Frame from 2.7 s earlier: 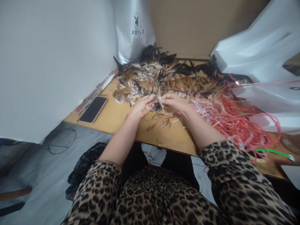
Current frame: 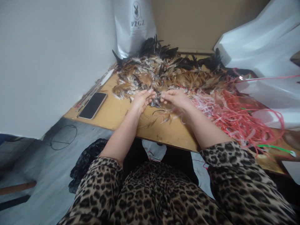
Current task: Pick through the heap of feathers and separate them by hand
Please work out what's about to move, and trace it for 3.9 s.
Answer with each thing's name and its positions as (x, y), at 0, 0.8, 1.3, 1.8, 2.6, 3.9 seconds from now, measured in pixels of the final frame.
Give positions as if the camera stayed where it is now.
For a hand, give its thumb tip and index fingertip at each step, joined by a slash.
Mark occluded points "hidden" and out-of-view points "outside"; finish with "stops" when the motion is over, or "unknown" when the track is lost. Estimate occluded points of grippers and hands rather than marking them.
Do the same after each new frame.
left hand: (153, 90)/(153, 91) (159, 95)/(159, 97) (156, 93)/(156, 94) (157, 93)/(157, 94) (163, 101)/(161, 105) (159, 95)/(158, 97)
right hand: (160, 95)/(162, 99) (159, 91)/(160, 95) (158, 103)/(159, 100) (160, 99)/(162, 101) (164, 98)/(164, 100) (159, 93)/(160, 92)

